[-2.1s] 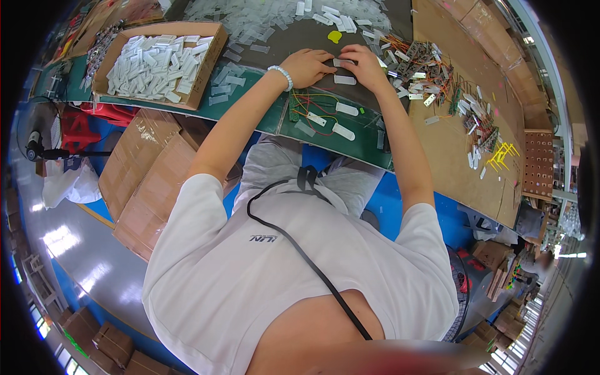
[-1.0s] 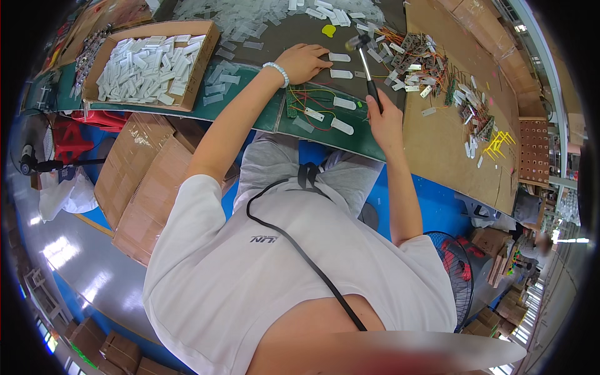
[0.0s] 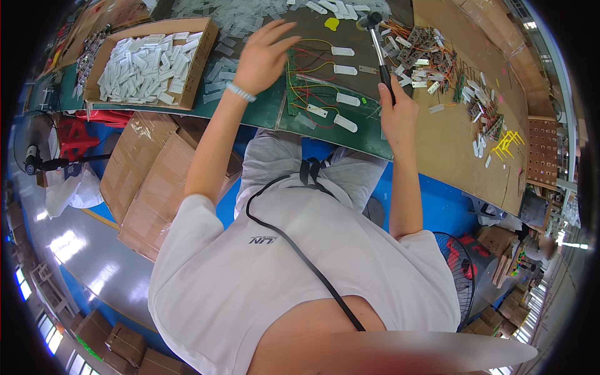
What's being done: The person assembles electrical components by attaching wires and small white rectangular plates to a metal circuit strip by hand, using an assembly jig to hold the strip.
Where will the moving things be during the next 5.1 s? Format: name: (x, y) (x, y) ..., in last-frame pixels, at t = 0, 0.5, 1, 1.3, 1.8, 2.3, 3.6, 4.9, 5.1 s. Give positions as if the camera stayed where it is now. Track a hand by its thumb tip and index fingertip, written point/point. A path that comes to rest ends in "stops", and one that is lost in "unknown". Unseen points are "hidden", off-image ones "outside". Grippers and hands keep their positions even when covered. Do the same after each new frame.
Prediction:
black-handled hammer: (381, 56) (393, 59) (388, 64) (394, 94) stops
white plate with yellow wire: (346, 123) (346, 123) (346, 123) (346, 123) (353, 101) (328, 69) stops
small wired white circuit board: (317, 111) (317, 111) (317, 111) (317, 111) (317, 111) (317, 111) (330, 111) (326, 115) (324, 116)
white plastic housing plate: hidden hidden hidden hidden hidden hidden (343, 117) (332, 116) (328, 115)
left hand: (286, 54)/(300, 41) (238, 94)/(244, 84) (242, 93)/(246, 85) (242, 93)/(246, 85) (299, 105)/(306, 94) (303, 98)/(308, 87) (307, 107)/(319, 104) (319, 106)/(321, 102) (320, 107)/(324, 104)
right hand: (378, 86)/(382, 80) (393, 85)/(395, 80) (389, 84)/(392, 83) (378, 90)/(387, 83) (354, 111)/(361, 101) (326, 29)/(326, 20) (349, 110)/(345, 110) (332, 115)/(332, 110) (330, 114)/(330, 111)

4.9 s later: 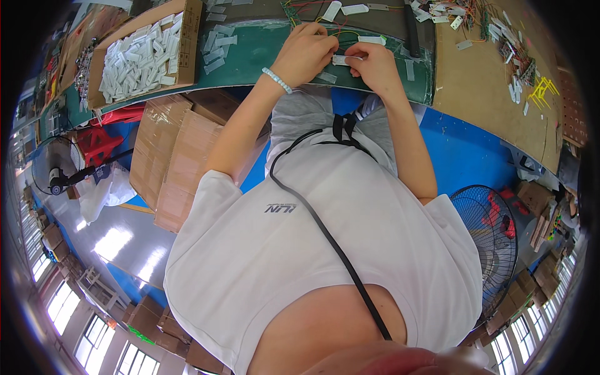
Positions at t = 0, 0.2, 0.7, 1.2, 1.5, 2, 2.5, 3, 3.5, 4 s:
clear plastic cover strip: (410, 70) (410, 70) (410, 70) (410, 70) (410, 70) (410, 70) (410, 70) (394, 63) (378, 56) (348, 56)
left hand: (330, 52)/(332, 48) (332, 53)/(335, 49) (327, 56)/(333, 51) (323, 58)/(327, 52) (320, 61)/(322, 56) (313, 72)/(321, 62) unknown
right hand: (347, 60)/(347, 55) (345, 59)/(345, 56) (345, 61)/(349, 55) (341, 63)/(346, 57) (340, 61)/(346, 58) (340, 60)/(347, 56) (343, 58)/(348, 53) (404, 75)/(416, 74) (385, 65)/(387, 58) (359, 66)/(355, 56)

